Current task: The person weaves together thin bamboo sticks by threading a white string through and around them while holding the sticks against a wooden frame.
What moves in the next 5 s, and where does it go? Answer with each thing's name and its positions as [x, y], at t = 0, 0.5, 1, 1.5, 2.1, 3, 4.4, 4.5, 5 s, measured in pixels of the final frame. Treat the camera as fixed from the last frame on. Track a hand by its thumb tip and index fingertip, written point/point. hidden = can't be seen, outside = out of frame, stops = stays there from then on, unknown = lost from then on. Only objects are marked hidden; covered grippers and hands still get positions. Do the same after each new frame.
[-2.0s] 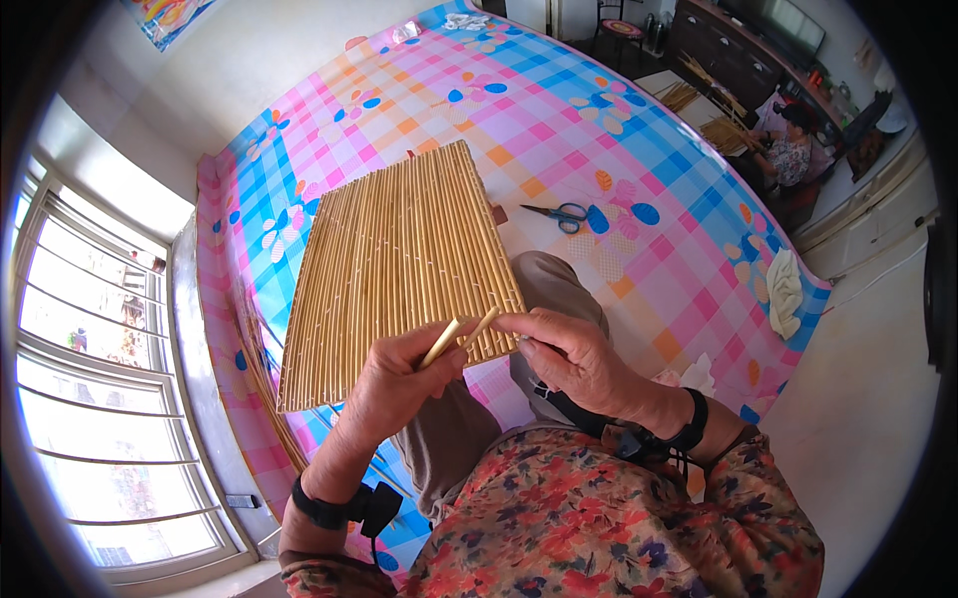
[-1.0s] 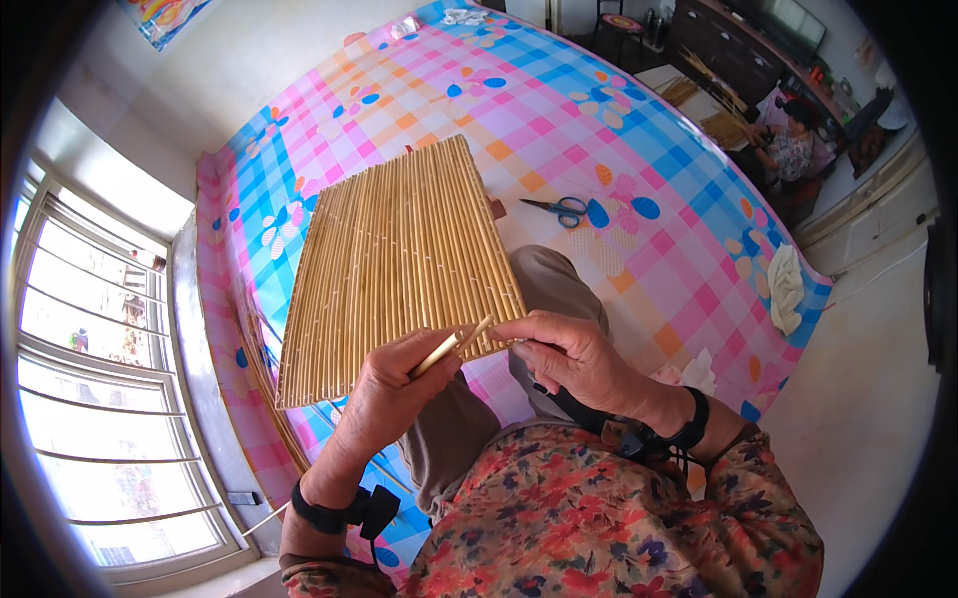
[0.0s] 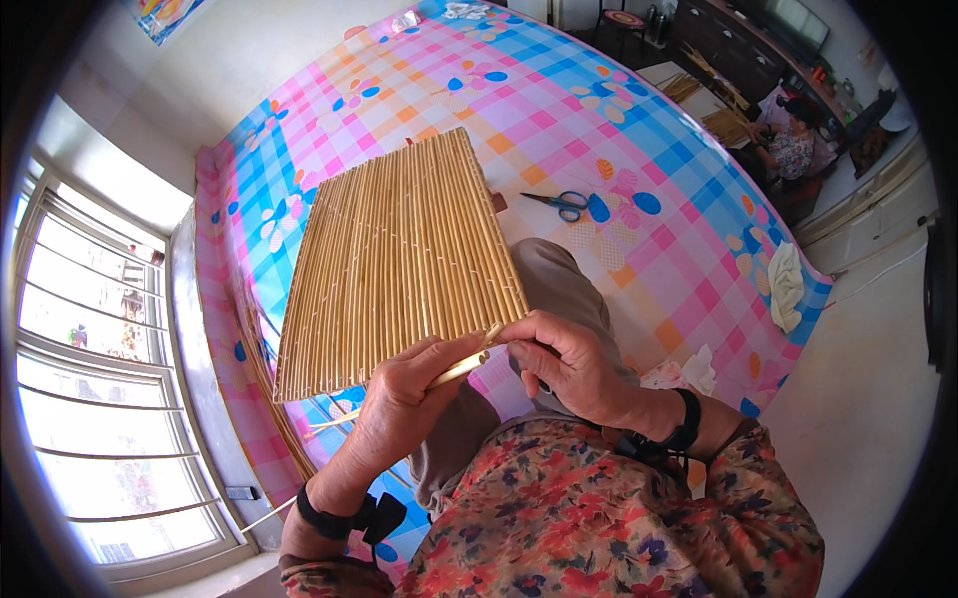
woven bamboo stick mat: [395, 260] [395, 260] [395, 260] [395, 260] [380, 213] [459, 248] [447, 254] stops
bunch of thin bamboo sticks: [404, 393] [415, 411] [380, 398] [398, 377] [352, 355] [304, 342] [449, 339] stops
white string with needle: [539, 387] [538, 335] [545, 336] [539, 353] [538, 377] [563, 380] [582, 361] [582, 364] [589, 367]
left hand: [463, 377]/[480, 335] [482, 402]/[501, 356] [455, 379]/[467, 341] [455, 365]/[482, 338] [386, 339]/[389, 321] [327, 329]/[328, 332] [521, 353]/[539, 324] [525, 353]/[545, 320] [526, 329]/[545, 299]
right hand: [514, 351]/[497, 342] [532, 382]/[523, 366] [542, 380]/[533, 367] [545, 339]/[543, 328] [460, 275]/[457, 282] [597, 345]/[591, 352] [603, 315]/[601, 306] [602, 322]/[602, 311] [584, 326]/[578, 305]

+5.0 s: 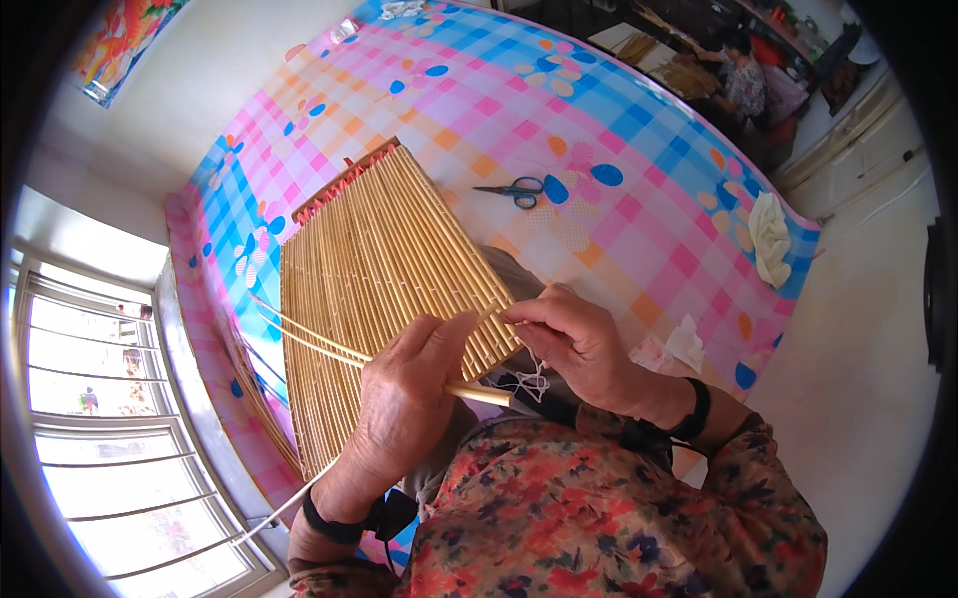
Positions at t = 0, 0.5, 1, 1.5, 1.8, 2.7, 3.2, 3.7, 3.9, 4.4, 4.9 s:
bunch of thin bamboo sticks: [382, 369] [347, 389] [336, 397] [343, 396] [347, 391] [329, 386] [325, 389] [328, 390] [327, 389] [318, 388] [316, 393]
white string with needle: [530, 380] [495, 385] [487, 391] [494, 392] [495, 389] [495, 392] [497, 390] [500, 392] [497, 387] [496, 390] [499, 399]
left hand: [456, 351]/[469, 318] [426, 357]/[429, 323] [412, 362]/[411, 329] [410, 370]/[419, 326] [408, 369]/[420, 323] [402, 352]/[408, 318] [395, 352]/[398, 320] [397, 356]/[401, 319] [396, 358]/[400, 321] [383, 350]/[388, 312] [377, 354]/[379, 314]
right hand: [520, 337]/[508, 318] [485, 335]/[463, 310] [471, 341]/[439, 317] [474, 345]/[456, 323] [474, 341]/[454, 319] [461, 327]/[430, 308] [454, 330]/[414, 310] [458, 330]/[419, 312] [460, 329]/[425, 314] [432, 337]/[405, 316] [434, 332]/[399, 308]

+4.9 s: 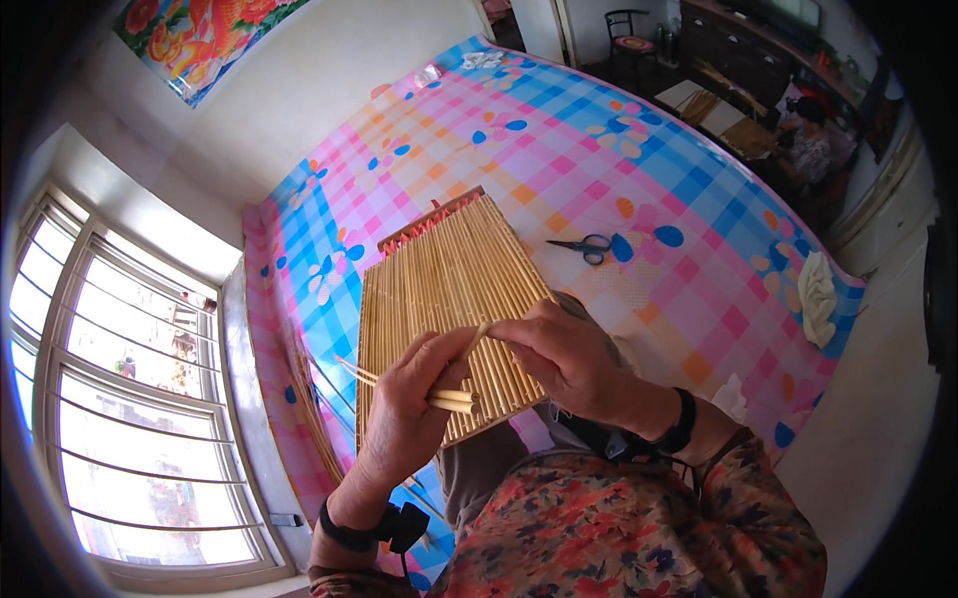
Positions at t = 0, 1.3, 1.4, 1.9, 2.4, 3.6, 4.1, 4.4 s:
bunch of thin bamboo sticks: [401, 390] [397, 394] [397, 393] [411, 401] [417, 396] [418, 384] [425, 389] [447, 379]
white string with needle: [561, 414] [560, 411] [556, 410] [555, 409] [558, 409] [547, 415] [556, 314] [667, 243]
left hand: [462, 365]/[468, 332] [459, 375]/[468, 344] [464, 375]/[474, 343] [486, 386]/[498, 355] [494, 394]/[508, 362] [495, 382]/[511, 350] [501, 394]/[517, 367] [514, 385]/[537, 361]
right hand: [512, 353]/[489, 327] [504, 352]/[486, 338] [507, 355]/[490, 343] [525, 359]/[514, 349] [542, 372]/[529, 362] [535, 353]/[529, 330] [596, 111]/[575, 169] outside

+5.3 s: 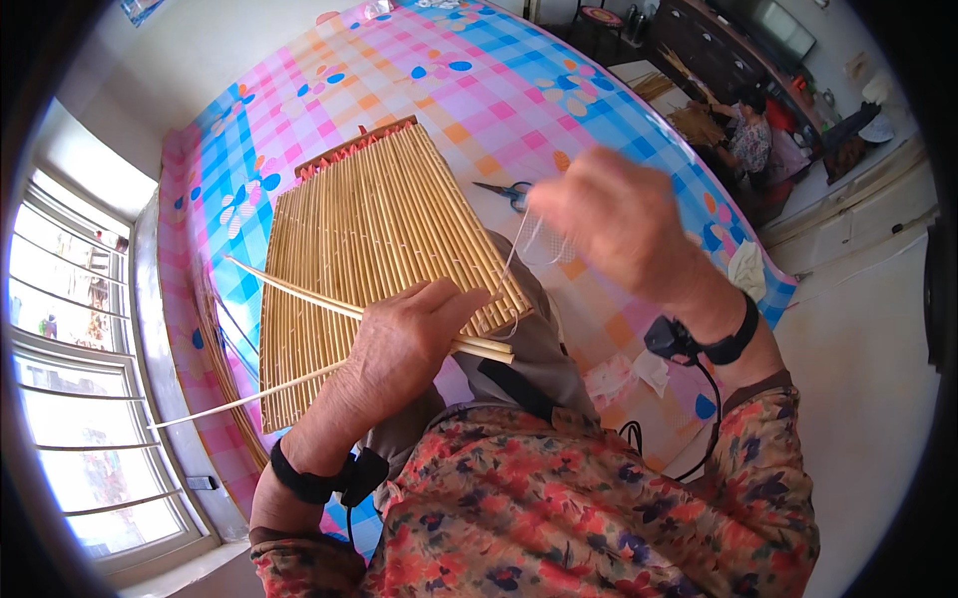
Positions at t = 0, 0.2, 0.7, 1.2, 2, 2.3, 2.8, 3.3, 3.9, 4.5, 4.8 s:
bunch of thin bamboo sticks: [371, 317] [376, 322] [388, 332] [383, 338] [383, 336] [378, 336] [376, 337] [376, 337] [348, 304] [350, 315] [347, 304]
white string with needle: [528, 236] [567, 163] [579, 166] [575, 226] [529, 286] [524, 289] [524, 286] [523, 284] hidden hidden hidden
left hand: [461, 320]/[483, 293] [464, 331]/[489, 304] [473, 344]/[501, 312] [467, 347]/[498, 311] [463, 353]/[488, 319] [459, 352]/[486, 323] [466, 356]/[489, 318] [464, 357]/[486, 319] [456, 305]/[457, 264] [446, 294]/[451, 257] [445, 290]/[453, 254]
right hand: [548, 216]/[545, 206] [595, 108]/[607, 99] [614, 86]/[623, 79] [635, 125]/[613, 103] [530, 337]/[515, 310] [531, 333]/[513, 306] [533, 330]/[514, 306] [519, 328]/[500, 308] [520, 329]/[504, 307] [506, 292]/[499, 270] [479, 293]/[477, 278]

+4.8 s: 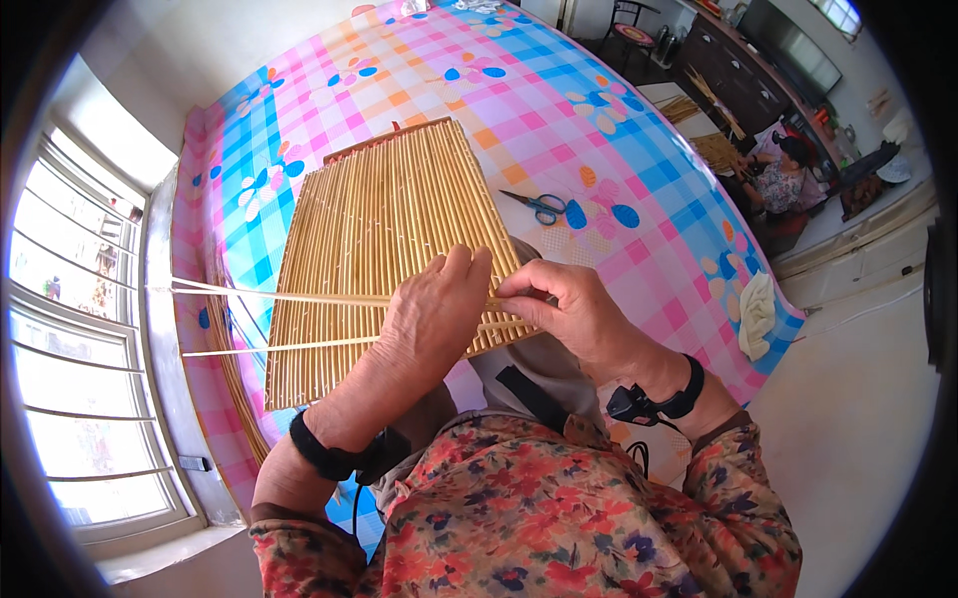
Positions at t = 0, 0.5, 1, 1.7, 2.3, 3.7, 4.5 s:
bunch of thin bamboo sticks: [371, 302] [362, 339] [361, 354] [366, 354] [365, 354] [368, 352] [375, 357]
left hand: [472, 296]/[484, 261] [448, 339]/[472, 305] [450, 349]/[476, 317] [449, 350]/[470, 315] [470, 346]/[475, 317] [470, 346]/[473, 326] [461, 348]/[465, 329]
right hand: [507, 303]/[506, 287] [504, 310]/[507, 303] [523, 306]/[518, 298] [537, 332]/[532, 307] [544, 321]/[545, 306] [534, 333]/[532, 317] [538, 316]/[529, 305]

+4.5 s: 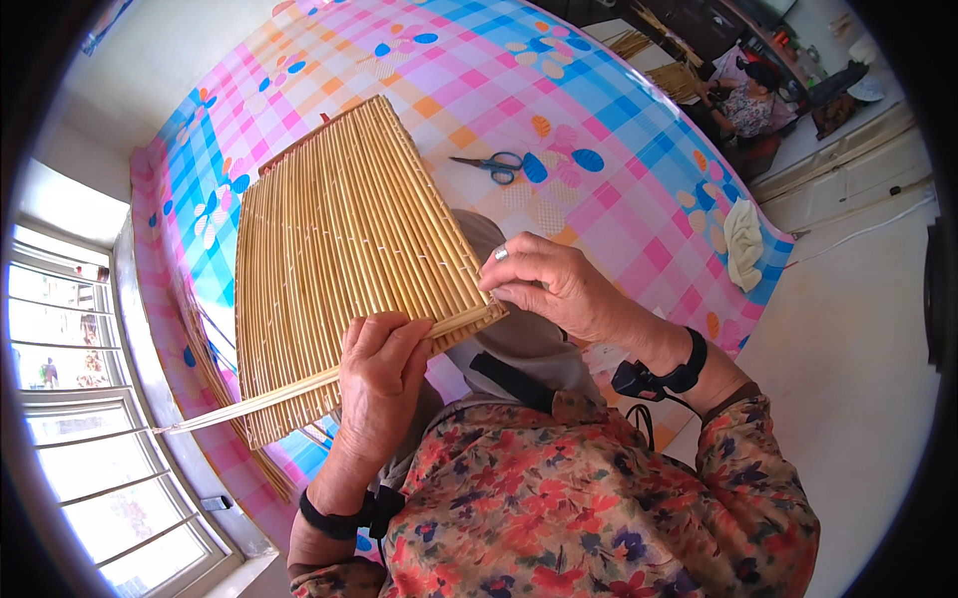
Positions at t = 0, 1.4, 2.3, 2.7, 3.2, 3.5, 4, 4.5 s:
white string with needle: hidden [513, 309] [475, 336] [487, 363] [482, 357] [482, 359] [495, 342] [493, 348]
left hand: [424, 345]/[422, 325] [426, 343]/[427, 320] [436, 339]/[434, 319] [427, 338]/[428, 316] [429, 340]/[428, 317] [430, 339]/[431, 317] [431, 337]/[433, 316] [438, 333]/[441, 309]
right hand: [499, 295]/[486, 286] [528, 314]/[520, 306] [470, 402]/[461, 393] [520, 362]/[520, 350] [511, 361]/[513, 349] [509, 364]/[509, 351] [519, 346]/[519, 337] [513, 349]/[514, 339]

